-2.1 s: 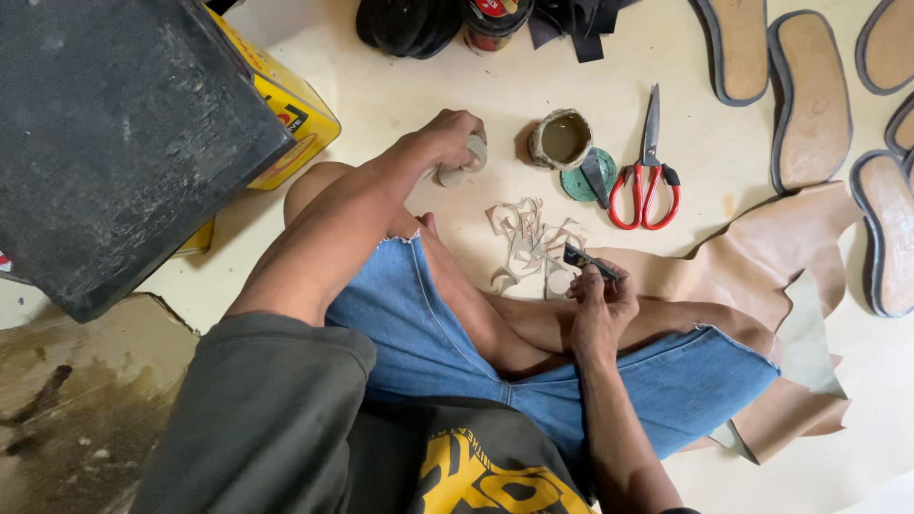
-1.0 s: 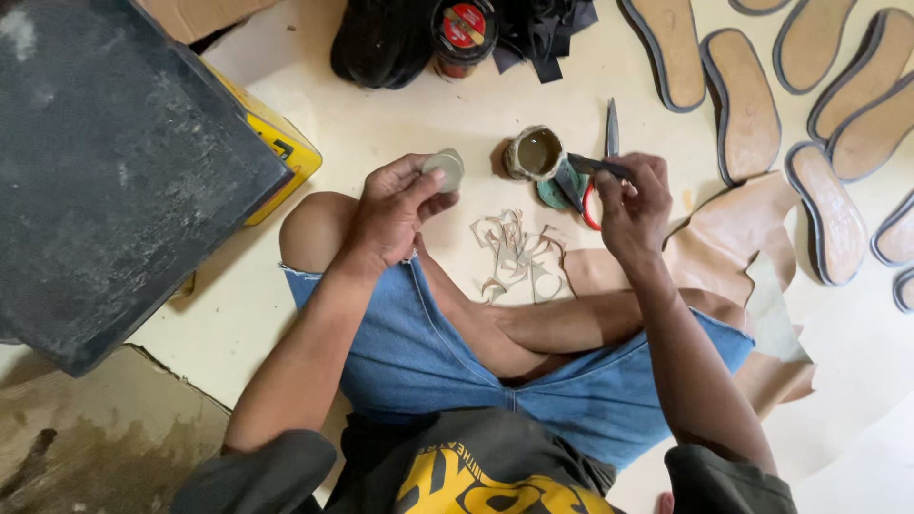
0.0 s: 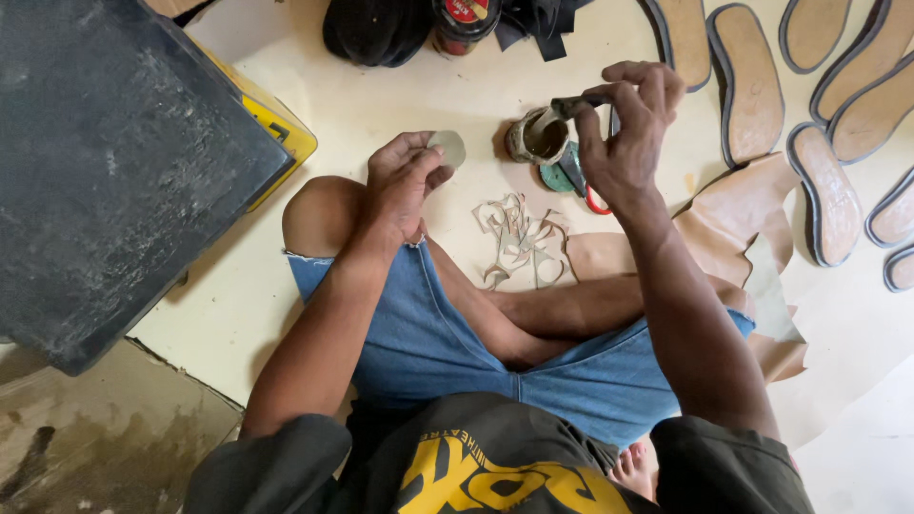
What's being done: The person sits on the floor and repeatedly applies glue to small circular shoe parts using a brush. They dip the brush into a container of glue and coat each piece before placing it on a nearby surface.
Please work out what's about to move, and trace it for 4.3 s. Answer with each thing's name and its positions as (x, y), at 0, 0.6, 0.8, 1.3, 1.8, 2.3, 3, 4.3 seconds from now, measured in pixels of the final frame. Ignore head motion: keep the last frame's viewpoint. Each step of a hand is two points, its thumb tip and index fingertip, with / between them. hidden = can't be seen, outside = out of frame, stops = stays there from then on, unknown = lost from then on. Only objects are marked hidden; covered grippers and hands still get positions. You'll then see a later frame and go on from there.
black glue brush: (576, 104) (579, 146) (580, 155) (589, 162) (604, 195) (630, 226) (676, 237) (640, 252)
small round beige leather piece: (446, 148) (455, 158) (452, 158) (493, 189) (525, 199) (557, 216) (578, 236) (589, 231)
left hand: (440, 152)/(441, 143) (452, 162)/(451, 148) (450, 163)/(452, 151) (490, 199)/(487, 181) (527, 210)/(525, 189) (557, 228)/(558, 202) (570, 245)/(582, 227) (583, 245)/(591, 219)
right hand: (586, 112)/(590, 108) (584, 157)/(579, 150) (579, 166)/(578, 160) (596, 165)/(596, 153) (630, 197)/(624, 192) (631, 231)/(635, 219) (675, 241)/(677, 240) (649, 253)/(649, 245)

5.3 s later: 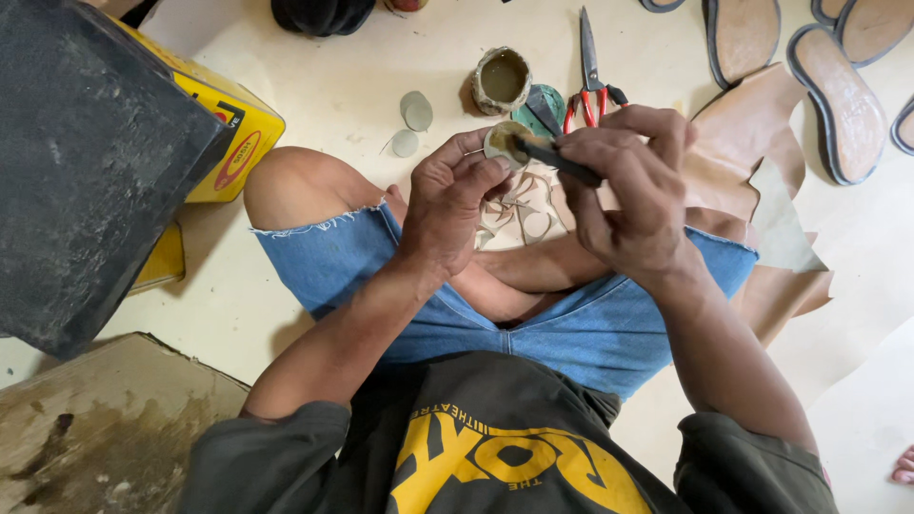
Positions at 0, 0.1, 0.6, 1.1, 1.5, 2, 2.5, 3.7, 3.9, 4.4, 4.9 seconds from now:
black glue brush: (554, 158) (550, 159) (539, 158) (576, 154) (550, 164) (578, 159) (548, 154) (543, 164) (582, 162) (576, 158) (577, 170)
small round beige leather piece: (507, 144) (505, 137) (514, 153) (515, 149) (520, 163) (513, 165) (514, 154) (509, 155) (495, 152) (509, 152) (501, 151)
left hand: (504, 160)/(505, 134) (504, 156)/(504, 129) (504, 166)/(501, 140) (512, 166)/(495, 144) (500, 146)/(513, 134) (508, 167)/(508, 139) (506, 160)/(508, 135) (505, 167)/(503, 147) (494, 162)/(487, 143) (509, 159)/(505, 133) (501, 156)/(492, 135)
right hand: (579, 163)/(579, 153) (574, 170)/(567, 162) (564, 159)/(547, 152) (595, 154)/(599, 138) (570, 171)/(564, 158) (588, 166)/(585, 145) (557, 166)/(557, 152) (551, 177)/(545, 163) (582, 173)/(578, 161) (582, 164)/(583, 142) (580, 175)/(577, 163)

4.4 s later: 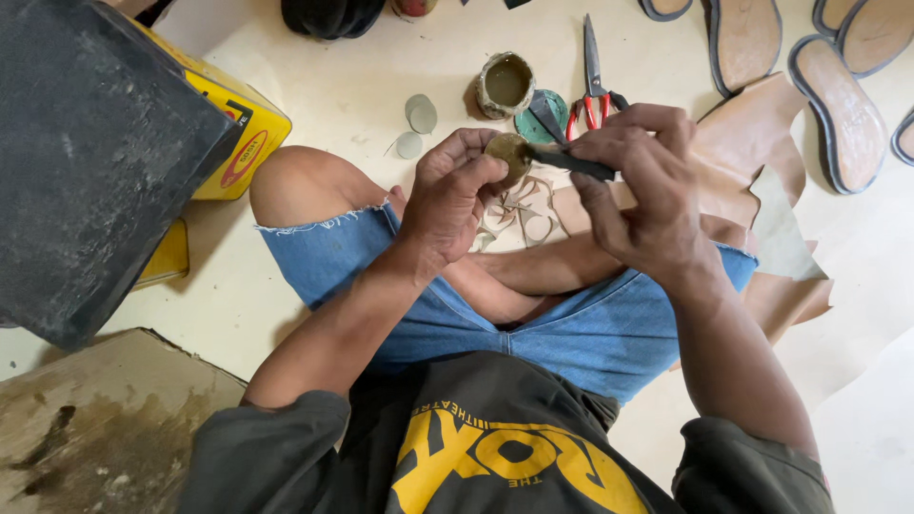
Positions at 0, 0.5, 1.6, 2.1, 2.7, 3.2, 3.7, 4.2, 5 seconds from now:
black glue brush: (571, 163) (572, 175) (549, 99) (532, 99) (553, 125) (544, 138) (525, 174) (543, 174) (505, 168)
small round beige leather piece: (507, 157) (499, 156) (437, 143) (451, 152) (486, 158) (489, 166) (489, 166) (473, 158) (500, 151)
left hand: (507, 164)/(503, 139) (499, 161)/(491, 140) (430, 148)/(421, 139) (442, 161)/(437, 147) (485, 160)/(485, 136) (491, 173)/(494, 142) (485, 173)/(490, 144) (469, 166)/(473, 137) (491, 176)/(499, 151)
right hand: (576, 168)/(578, 148) (574, 179)/(572, 168) (553, 101)/(555, 92) (527, 113)/(532, 114) (550, 125)/(544, 120) (547, 140)/(549, 130) (550, 169)/(546, 157) (547, 185)/(545, 171) (518, 176)/(516, 169)

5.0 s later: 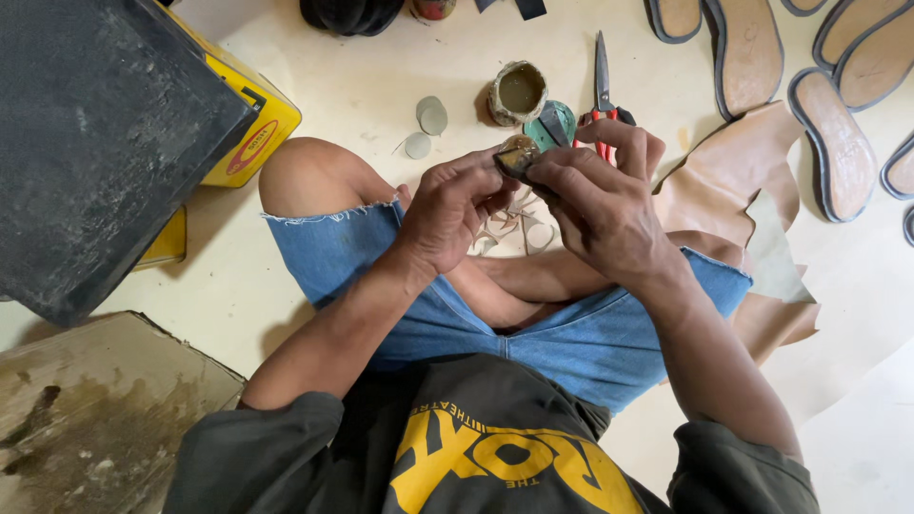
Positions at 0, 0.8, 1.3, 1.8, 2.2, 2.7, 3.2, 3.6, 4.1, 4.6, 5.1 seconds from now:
black glue brush: (526, 170) (543, 169) (544, 203) (577, 209) (571, 225) (571, 223) (576, 220) (587, 219) (593, 218) (605, 202) (534, 76)
small round beige leather piece: (517, 154) (506, 165) (497, 143) outside outside outside outside outside stops
small round beige leather piece: (417, 146) (417, 146) (417, 146) (417, 146) (417, 146) (417, 146) (417, 146) (417, 146) (419, 149) (446, 102) (430, 109)
left hand: (506, 178)/(515, 155) (503, 174)/(509, 159) (495, 153)/(495, 136) outside outside outside outside (428, 140)/(420, 138) (414, 129)/(405, 131) (449, 113)/(446, 72) (430, 114)/(426, 82)
right hand: (538, 179)/(536, 172) (557, 187)/(548, 172) (542, 215)/(541, 207) (578, 215)/(584, 202) (574, 231)/(580, 217) (574, 231)/(580, 217) (582, 227)/(583, 218) (587, 221)/(595, 211) (590, 219)/(598, 209) (603, 205)/(609, 195) (533, 84)/(535, 76)

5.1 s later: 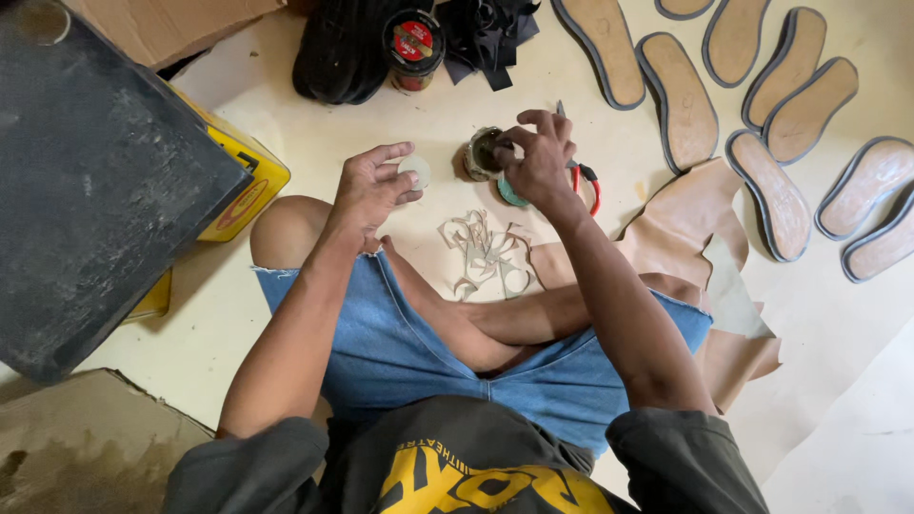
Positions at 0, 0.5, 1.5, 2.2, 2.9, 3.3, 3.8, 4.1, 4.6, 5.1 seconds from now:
black glue brush: (504, 144) (538, 142) (534, 206) (504, 215) (514, 224) (482, 228) (497, 152) (507, 156) (522, 182) (502, 211)
small round beige leather piece: (413, 173) (413, 184) (463, 212) (476, 217) (467, 230) (465, 225) (414, 213) (411, 212) (436, 210) (451, 213)
left hand: (413, 177)/(409, 149) (414, 188)/(425, 142) (463, 218)/(466, 215) (475, 225)/(485, 206) (461, 238)/(477, 224) (457, 235)/(472, 213) (404, 218)/(406, 189) (404, 217)/(406, 190) (430, 216)/(433, 189) (443, 223)/(449, 194)
right hand: (504, 151)/(505, 144) (535, 155)/(539, 152) (547, 200)/(543, 192) (514, 213)/(515, 202) (522, 235)/(518, 224) (509, 243)/(505, 230) (499, 161)/(496, 143) (514, 155)/(518, 148) (523, 187)/(522, 177) (503, 218)/(501, 206)

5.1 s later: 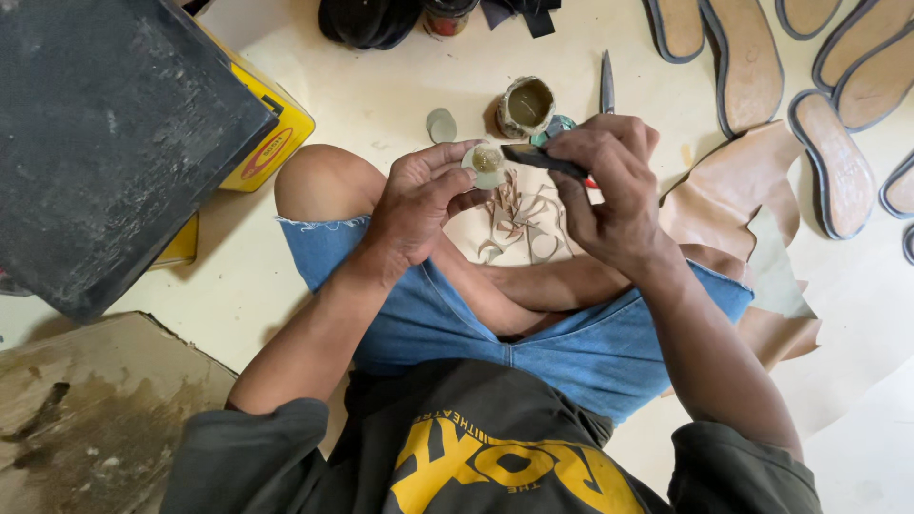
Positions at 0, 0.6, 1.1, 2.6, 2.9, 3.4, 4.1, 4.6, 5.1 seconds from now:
black glue brush: (544, 161) (551, 174) (550, 173) (519, 170) (533, 162) (523, 172) (568, 161) (522, 172) (532, 165)
right hand: (545, 169)/(543, 155) (540, 182)/(547, 171) (545, 180)/(549, 168) (534, 181)/(532, 170) (545, 167)/(546, 153) (533, 180)/(532, 172) (565, 170)/(567, 157) (529, 178)/(530, 171) (538, 167)/(543, 160)

